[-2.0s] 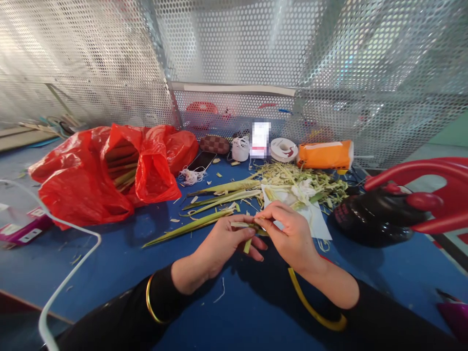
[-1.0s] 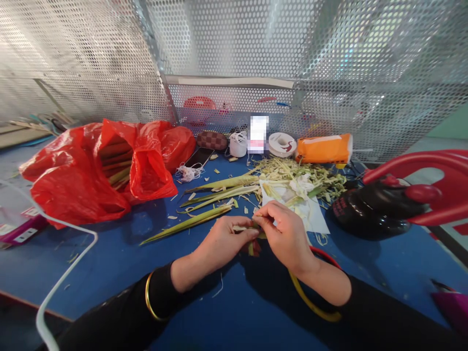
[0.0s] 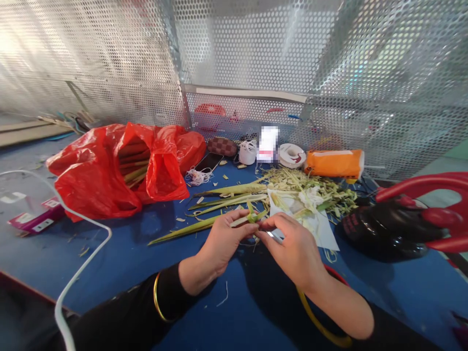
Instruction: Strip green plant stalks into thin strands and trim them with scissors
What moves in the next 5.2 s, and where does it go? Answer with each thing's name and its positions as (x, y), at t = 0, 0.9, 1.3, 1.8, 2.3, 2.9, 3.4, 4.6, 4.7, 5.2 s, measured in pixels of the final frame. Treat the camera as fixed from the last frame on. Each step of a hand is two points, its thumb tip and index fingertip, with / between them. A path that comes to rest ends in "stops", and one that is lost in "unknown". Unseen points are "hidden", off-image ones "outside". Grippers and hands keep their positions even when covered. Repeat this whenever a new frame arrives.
small cross-shaped woven green leaf piece: (252, 217) (255, 219) (257, 219) (255, 221) (258, 226) (259, 231) (262, 240) (258, 221) stops
left hand: (263, 225)/(257, 216) (258, 222)/(256, 212) (261, 226)/(258, 215) (261, 226)/(258, 221) (261, 227)/(257, 224) (260, 236)/(265, 231) (258, 240)/(262, 238) (262, 226)/(261, 217) stops
right hand: (260, 232)/(262, 233) (261, 233)/(265, 245) (263, 233)/(265, 240) (263, 237)/(265, 248) (260, 224)/(265, 235) (267, 224)/(267, 229) (268, 228)/(267, 235) (253, 231)/(248, 239) (253, 233)/(253, 245) (252, 237)/(260, 253)

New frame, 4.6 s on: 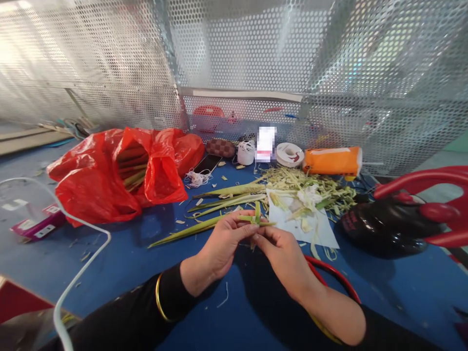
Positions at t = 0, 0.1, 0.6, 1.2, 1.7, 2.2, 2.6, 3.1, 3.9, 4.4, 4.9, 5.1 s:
small cross-shaped woven green leaf piece: (256, 221) (255, 221) (254, 222) (255, 224) (252, 222) (260, 229) (252, 234) stops
long pale green leaf husk: (231, 201) (231, 201) (231, 201) (231, 201) (231, 201) (231, 201) (231, 201) (231, 205) (264, 213) (274, 216) (264, 223) (266, 224)
left hand: (261, 226)/(259, 218) (261, 226)/(258, 217) (260, 227)/(258, 218) (256, 226)/(257, 224) (257, 216)/(253, 216) (264, 231)/(265, 227) (262, 234)/(263, 231) (240, 222)/(247, 208) (256, 208)/(257, 212) (248, 195)/(244, 202) (287, 228)/(279, 238) (279, 231)/(275, 236)
right hand: (252, 231)/(247, 240) (252, 233)/(252, 246) (251, 238)/(259, 254) (251, 241)/(258, 256) (267, 218)/(268, 222) (261, 222)/(265, 231) (260, 226)/(260, 228) (280, 216)/(281, 225) (303, 209)/(307, 191) (305, 227)/(315, 249) (285, 247)/(292, 265) (288, 249)/(292, 268)

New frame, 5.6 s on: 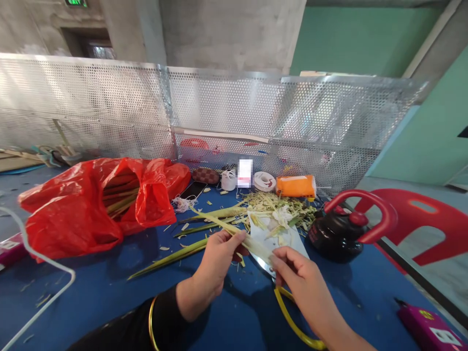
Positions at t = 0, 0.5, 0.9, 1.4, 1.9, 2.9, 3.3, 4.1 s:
long pale green leaf husk: (245, 240) (260, 260) (231, 256) (225, 249) (227, 266) (232, 265) (272, 283) (280, 283)
scissors with red and yellow handles: (279, 281) (279, 281) (280, 278) (286, 257) (280, 264) (290, 249) (287, 253) (287, 253)
left hand: (246, 230)/(246, 244) (258, 255)/(257, 269) (246, 236)/(244, 240) (235, 226)/(236, 229) (248, 233)/(246, 240) (252, 235)/(247, 240) (260, 248)/(258, 256) (265, 265)/(264, 263)
right hand: (273, 255)/(272, 267) (289, 242)/(285, 250) (306, 299)/(281, 268) (287, 271)/(277, 247) (280, 290)/(272, 258) (291, 257)/(291, 244) (271, 268)/(264, 265) (269, 267)/(272, 277)

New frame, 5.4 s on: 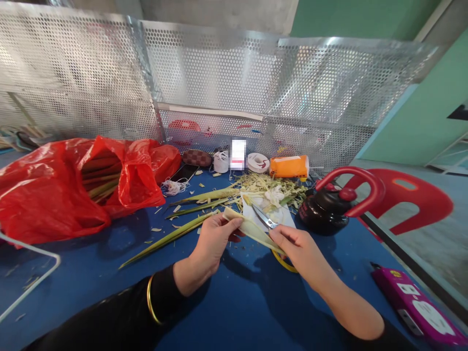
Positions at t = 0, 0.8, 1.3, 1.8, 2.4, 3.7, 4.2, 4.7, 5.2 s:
long pale green leaf husk: (253, 231) (259, 248) (260, 240) (264, 245) (261, 239) (223, 236) (226, 239) (244, 254) (250, 253)
scissors with red and yellow handles: (277, 229) (277, 229) (277, 229) (277, 229) (277, 229) (277, 239) (284, 226) (278, 227) (278, 227)
left hand: (244, 219)/(243, 224) (256, 245)/(257, 244) (251, 240)/(252, 250) (255, 244)/(255, 257) (260, 238)/(259, 249) (236, 214)/(237, 221) (243, 218)/(242, 225) (258, 232)/(253, 240) (254, 226)/(241, 233)
right hand: (270, 232)/(276, 248) (266, 243)/(263, 250) (272, 238)/(274, 246) (261, 237)/(268, 242) (272, 235)/(275, 231) (268, 257)/(266, 231) (272, 229)/(276, 224) (265, 235)/(268, 231) (257, 241)/(259, 255)

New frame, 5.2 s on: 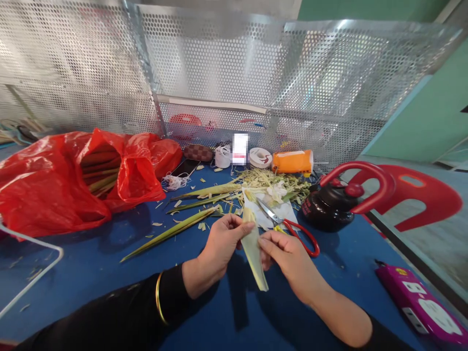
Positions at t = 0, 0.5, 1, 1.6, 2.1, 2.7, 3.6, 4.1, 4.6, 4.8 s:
long pale green leaf husk: (252, 249) (262, 231) (268, 226) (263, 225) (258, 220) (260, 216) (257, 220) (255, 217) (258, 216) (260, 215)
left hand: (256, 222)/(243, 229) (263, 227)/(252, 230) (261, 242)/(264, 217) (260, 243)/(265, 234) (260, 240)/(262, 226) (271, 250)/(264, 227) (262, 238)/(260, 226) (261, 239)/(262, 229) (264, 240)/(265, 231) (269, 250)/(265, 233)
right hand: (259, 237)/(261, 251) (261, 239)/(265, 229) (271, 229)/(273, 216) (273, 231)/(268, 215) (267, 239)/(263, 239) (270, 236)/(270, 242) (269, 239)/(264, 240) (270, 237)/(267, 243) stops

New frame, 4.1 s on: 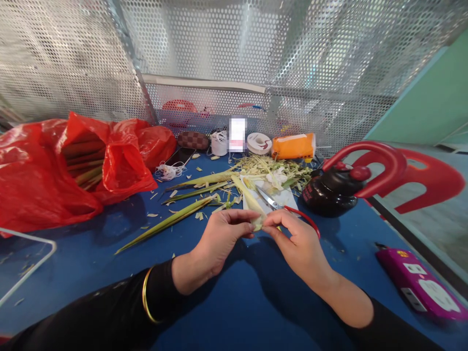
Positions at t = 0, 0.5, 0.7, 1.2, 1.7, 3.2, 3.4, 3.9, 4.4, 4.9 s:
long pale green leaf husk: (252, 205) (255, 204) (258, 203) (253, 213) (251, 219) (250, 222) (251, 225) (249, 224) stops
left hand: (259, 227)/(259, 217) (261, 228)/(262, 219) (267, 238)/(262, 221) (249, 236)/(255, 236) (251, 244)/(251, 252) (254, 246)/(255, 255) (255, 251)/(255, 256) (254, 249)/(253, 253) (251, 249)/(252, 253) (252, 243)/(251, 250)
right hand: (268, 225)/(264, 231) (267, 225)/(265, 229) (268, 224)/(267, 229) (261, 234)/(259, 238) (263, 242)/(260, 251) (267, 246)/(262, 250) (266, 245)/(265, 250) (261, 252)/(259, 258) (262, 250)/(258, 253) (259, 246)/(258, 250)

